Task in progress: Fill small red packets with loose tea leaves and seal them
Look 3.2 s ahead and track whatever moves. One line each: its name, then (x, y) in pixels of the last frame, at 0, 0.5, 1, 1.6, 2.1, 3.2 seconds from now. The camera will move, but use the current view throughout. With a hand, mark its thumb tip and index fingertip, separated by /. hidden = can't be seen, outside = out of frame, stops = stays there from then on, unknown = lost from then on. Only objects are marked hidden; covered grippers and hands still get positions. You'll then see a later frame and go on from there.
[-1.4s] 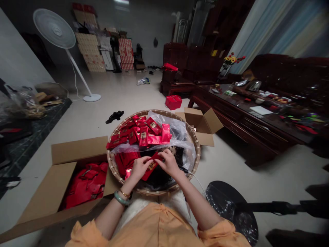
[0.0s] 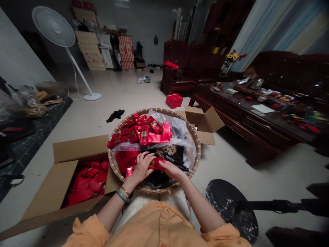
small red foil packet: (157, 164) (158, 167) (160, 165) (151, 162) (148, 160) (145, 160)
black corded heat sealer: (176, 163) (176, 163) (176, 163) (174, 160) (182, 154) (183, 153)
left hand: (153, 167)/(157, 157) (154, 171)/(160, 160) (156, 169)/(160, 158) (152, 165)/(153, 155) (148, 163)/(148, 153) (146, 162)/(145, 152)
right hand: (159, 161)/(154, 161) (160, 159)/(152, 163) (164, 159)/(155, 163) (176, 163)/(176, 154) (180, 159)/(180, 151) (154, 181)/(153, 163)

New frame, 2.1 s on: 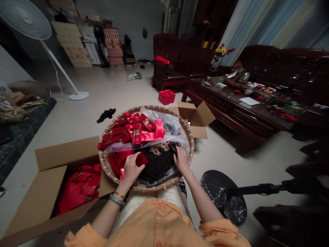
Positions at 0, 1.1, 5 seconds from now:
right hand: (174, 155)/(174, 147) (148, 180)/(147, 162) outside

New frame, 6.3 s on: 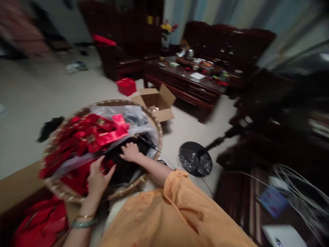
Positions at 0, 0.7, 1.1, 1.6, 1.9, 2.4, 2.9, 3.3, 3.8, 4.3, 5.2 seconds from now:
small red foil packet: (107, 165) (101, 169) (102, 170) (107, 166) (108, 164) (104, 165) (104, 164) (104, 163) (104, 163) (103, 166) (105, 167)
handful of dark tea leaves: hidden hidden (124, 153) (126, 151) (115, 147) (104, 151) (100, 158) hidden hidden hidden hidden
handful of dark tea leaves: hidden hidden hidden hidden hidden hidden hidden hidden hidden (128, 157) (98, 155)
left hand: (114, 164)/(103, 156) (106, 169)/(97, 163) (107, 172)/(100, 164) (110, 169)/(105, 160) (112, 167)/(107, 159) (108, 164)/(105, 158) (108, 165)/(104, 158) (108, 165)/(102, 160) (109, 166)/(103, 161) (106, 168)/(102, 162) (99, 165)/(105, 162)
right hand: (119, 155)/(124, 148) (120, 165)/(116, 157) (123, 157)/(122, 154) (127, 144)/(124, 146) (117, 138)/(111, 143) (105, 138)/(100, 144) (96, 151)/(94, 152) (112, 157)/(111, 149) (131, 164)/(126, 156) (127, 156)/(126, 150) (104, 142)/(97, 148)

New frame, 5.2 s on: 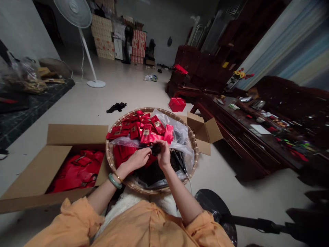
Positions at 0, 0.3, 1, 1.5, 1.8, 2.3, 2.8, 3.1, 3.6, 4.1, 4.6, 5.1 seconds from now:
small red foil packet: (151, 158) (151, 158) (150, 159) (149, 161) (149, 161) (150, 161) (149, 162) (148, 161) (149, 160) (148, 165) (150, 158) (152, 157)
left hand: (148, 154)/(152, 155) (148, 154)/(152, 153) (152, 152)/(148, 154) (153, 152)/(147, 155) (154, 154)/(150, 150) (153, 152)/(152, 155) (149, 158)/(151, 157) (148, 156)/(153, 151) (148, 154)/(151, 153) (146, 161)/(147, 156) (149, 155)/(154, 153) (150, 157)/(152, 157)
right hand: (166, 141)/(158, 142) (163, 143)/(155, 143) (160, 146)/(158, 141) (153, 159)/(152, 152) (153, 160)/(153, 155) (156, 157)/(155, 157) (154, 158)/(154, 159) (152, 159)/(152, 155) (155, 159)/(154, 158) (152, 165)/(152, 164) (156, 159)/(153, 157) (157, 159)/(153, 158)

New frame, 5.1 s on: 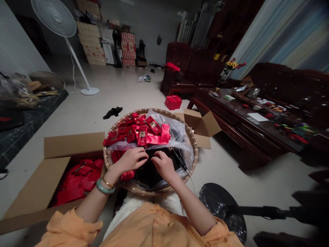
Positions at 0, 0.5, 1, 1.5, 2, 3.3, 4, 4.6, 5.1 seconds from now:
small red foil packet: (149, 159) (149, 160) (150, 157) (150, 154) (150, 153) (145, 152) (148, 153) stops
left hand: (146, 159)/(148, 159) (148, 157)/(149, 158) (151, 153)/(148, 153) (147, 155)/(149, 156) (146, 157)/(146, 157) (149, 155)/(145, 144) (151, 155)/(148, 145) stops
right hand: (153, 160)/(150, 160) (153, 159)/(149, 159) (153, 158)/(150, 157) (153, 157)/(151, 155) (154, 158)/(152, 159) (151, 152)/(148, 144) (151, 150)/(149, 147) (155, 153)/(150, 154) (155, 151)/(148, 150)

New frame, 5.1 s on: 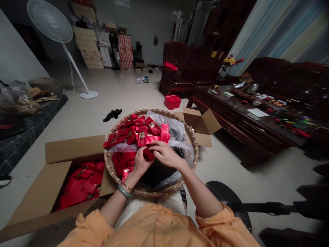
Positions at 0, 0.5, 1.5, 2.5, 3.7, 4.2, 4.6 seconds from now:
small red foil packet: (149, 154) (149, 153) (149, 156) (151, 161) (153, 164) stops
left hand: (152, 157)/(148, 148) (151, 157)/(147, 148) (153, 159)/(149, 150) (152, 148)/(152, 148) (160, 160)/(160, 157) (158, 159)/(157, 157) (158, 162)/(156, 158)
right hand: (154, 152)/(148, 151) (149, 160)/(146, 154) (154, 157)/(151, 157) (153, 151)/(152, 148) (156, 149)/(157, 151) (179, 154)/(183, 148) (178, 159)/(182, 154)

